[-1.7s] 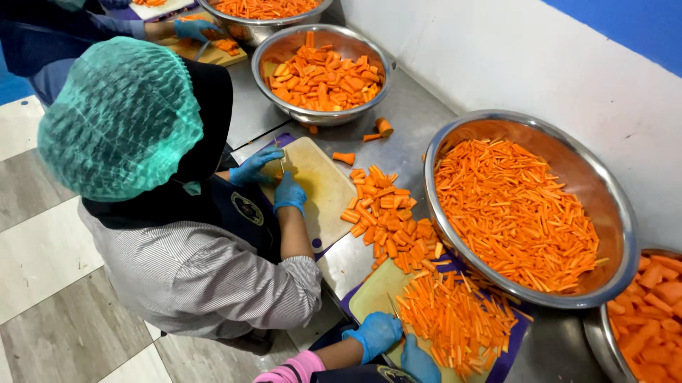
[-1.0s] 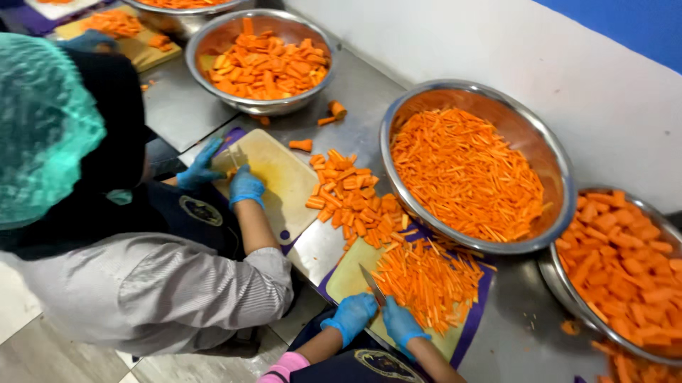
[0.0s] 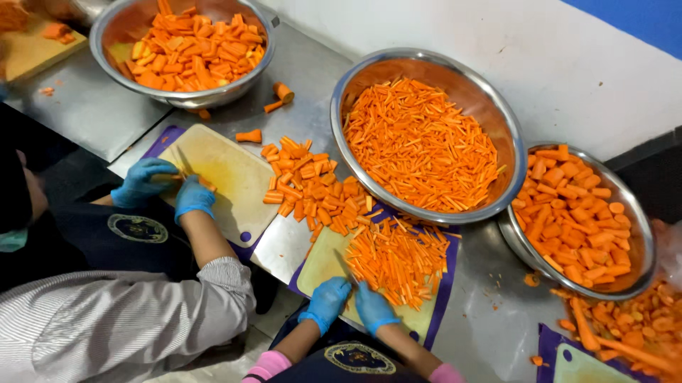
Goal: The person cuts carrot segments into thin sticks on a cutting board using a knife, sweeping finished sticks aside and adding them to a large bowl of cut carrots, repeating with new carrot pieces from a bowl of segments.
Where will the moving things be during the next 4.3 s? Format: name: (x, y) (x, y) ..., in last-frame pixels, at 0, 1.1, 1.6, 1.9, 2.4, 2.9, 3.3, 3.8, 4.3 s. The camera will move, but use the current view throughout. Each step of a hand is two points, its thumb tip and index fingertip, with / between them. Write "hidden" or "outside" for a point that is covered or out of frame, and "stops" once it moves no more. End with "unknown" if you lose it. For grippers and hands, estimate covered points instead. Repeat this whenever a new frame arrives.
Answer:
kitchen knife: (344, 265) (371, 288) (367, 285) (342, 284) (339, 286) (343, 292) (358, 277) (335, 270) (350, 274)
left hand: (349, 292)/(353, 286) (344, 298)/(343, 291) (333, 293)/(337, 289) (339, 292)/(340, 289) (336, 293)/(339, 287) (332, 295)/(334, 291) (336, 280)/(338, 274) (307, 236)/(304, 229) (344, 290)/(343, 287)
right hand: (355, 291)/(360, 284) (376, 299)/(382, 294) (374, 308)/(381, 302) (357, 310)/(362, 304) (357, 311)/(360, 301) (356, 316)/(359, 305) (363, 303)/(369, 297) (345, 290)/(351, 286) (359, 296)/(366, 291)

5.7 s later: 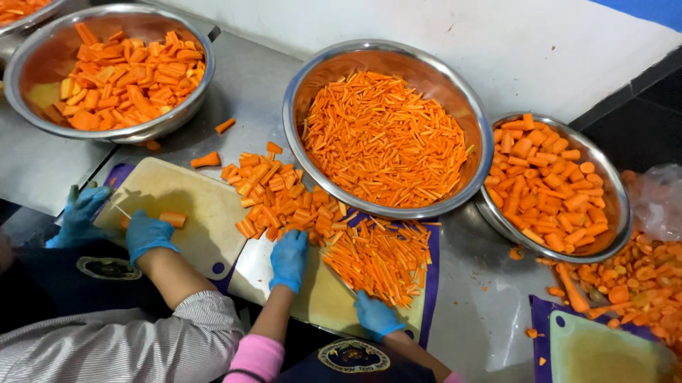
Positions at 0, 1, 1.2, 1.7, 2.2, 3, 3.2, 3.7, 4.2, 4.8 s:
kitchen knife: (343, 283) (330, 279) (331, 285) (327, 281) (329, 285) (327, 296) (342, 281) (342, 285) (333, 297) (325, 287)
left hand: (307, 240)/(307, 234) (338, 297)/(338, 295) (339, 298)/(339, 293) (334, 297)/(332, 299) (334, 298)/(332, 299) (302, 230)/(307, 219) (300, 231)/(306, 220) (332, 294)/(327, 284) (331, 300)/(331, 297) (332, 305)/(331, 302)
right hand: (352, 302)/(356, 295) (346, 308)/(349, 299) (347, 312)/(348, 302) (343, 308)/(347, 292) (342, 308)/(347, 301) (344, 317)/(347, 307) (355, 302)/(360, 294) (355, 307)/(360, 300) (355, 322)/(355, 311) (343, 316)/(347, 310)

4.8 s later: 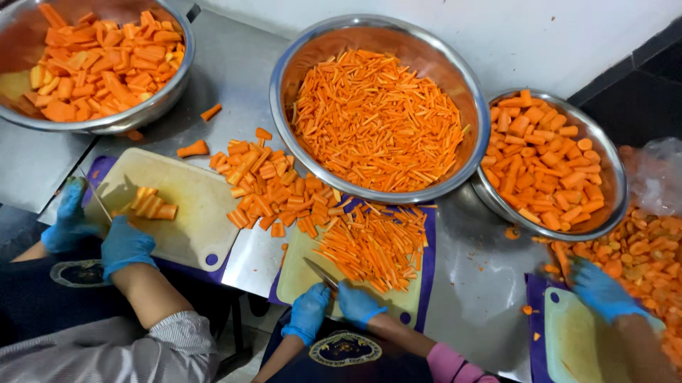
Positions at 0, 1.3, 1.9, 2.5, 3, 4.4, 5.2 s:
kitchen knife: (322, 273) (340, 275) (333, 275) (319, 268) (323, 272) (329, 273) (321, 274)
left hand: (329, 291)/(328, 288) (304, 245)/(308, 231) (331, 276)/(329, 274) (329, 279)/(327, 279) (329, 285)/(330, 279) (329, 280)/(328, 276) (329, 284)/(328, 285)
right hand: (341, 301)/(344, 294) (354, 296)/(358, 288) (353, 301)/(357, 291) (342, 292)/(344, 287) (341, 294)/(344, 288) (349, 295)/(352, 290) (340, 304)/(345, 291)

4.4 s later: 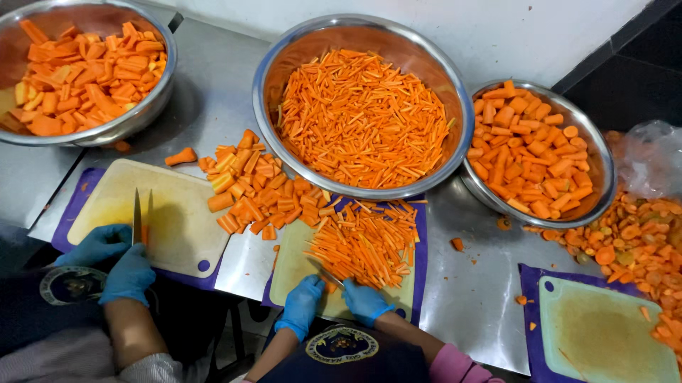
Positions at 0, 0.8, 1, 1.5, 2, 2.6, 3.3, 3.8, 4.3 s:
kitchen knife: (324, 272) (316, 274) (320, 277) (314, 279) (308, 272) (328, 277) (327, 274) (328, 274) (324, 286)
flat carrot slice: hidden hidden hidden hidden hidden hidden (304, 276) (326, 286) (328, 294)
left hand: (323, 279)/(322, 276) (323, 283)/(323, 285) (323, 287)/(323, 281) (322, 289)/(323, 285) (322, 288)/(321, 285) (292, 235)/(290, 228) (315, 284)/(316, 278) (314, 288)/(315, 282) (319, 288)/(317, 284)
right hand: (345, 293)/(348, 288) (336, 303)/(340, 290) (336, 300)/(339, 289) (335, 305)/(337, 294) (328, 291)/(332, 286) (344, 295)/(351, 289) (343, 293)/(350, 286) (344, 295)/(349, 287) (346, 309)/(346, 297)

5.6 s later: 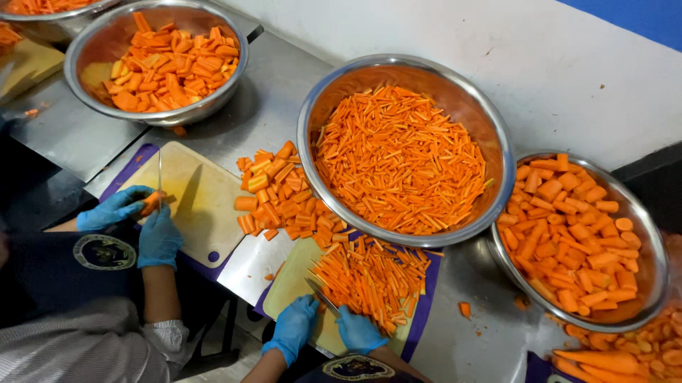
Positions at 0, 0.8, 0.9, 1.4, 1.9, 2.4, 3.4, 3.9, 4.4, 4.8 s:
kitchen knife: (323, 297) (330, 306) (331, 310) (319, 293) (316, 292) (317, 293) (328, 305) stops
left hand: (318, 305)/(315, 303) (328, 309)/(326, 307) (330, 309)/(327, 306) (322, 302)/(327, 300) (322, 307)/(326, 302) (319, 311)/(325, 304) (318, 317)/(321, 306) (312, 318)/(315, 311) stops
right hand: (337, 321)/(344, 315) (344, 339)/(349, 328) (344, 341)/(348, 329) (331, 318)/(335, 310) (328, 320)/(331, 311) (327, 322)/(333, 313) (338, 334)/(344, 325) stops

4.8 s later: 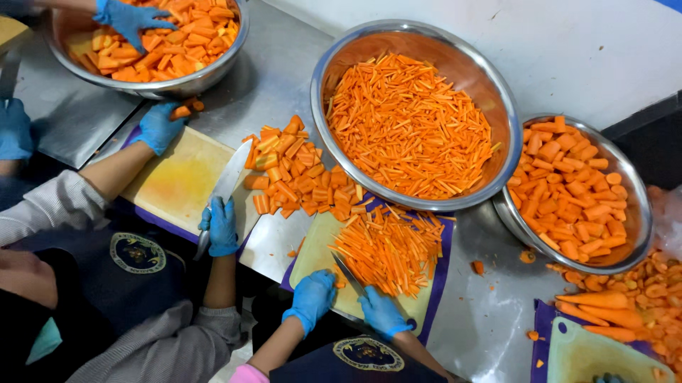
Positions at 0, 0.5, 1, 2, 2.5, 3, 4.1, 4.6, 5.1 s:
kitchen knife: (348, 274) (334, 271) (349, 250) (343, 264) (335, 264) (345, 267) (334, 259) (333, 248) (331, 256)
flat carrot slice: hidden hidden (341, 268) (351, 283) hidden hidden hidden hidden hidden
flat carrot slice: hidden hidden hidden hidden hidden hidden (342, 276) (340, 269) (338, 261)
left hand: (333, 289)/(334, 279) (290, 206)/(291, 200) (339, 271)/(338, 264) (349, 273)/(348, 269) (343, 275)/(344, 273) (299, 197)/(300, 192) (335, 267)/(334, 263) stops
right hand: (358, 297)/(363, 292) (345, 291)/(352, 287) (359, 268)/(365, 264) (353, 289)/(357, 284) (350, 286)/(355, 281) (356, 289)/(363, 283) (351, 286)/(353, 281) (345, 273)/(348, 268) (345, 278)/(349, 274)

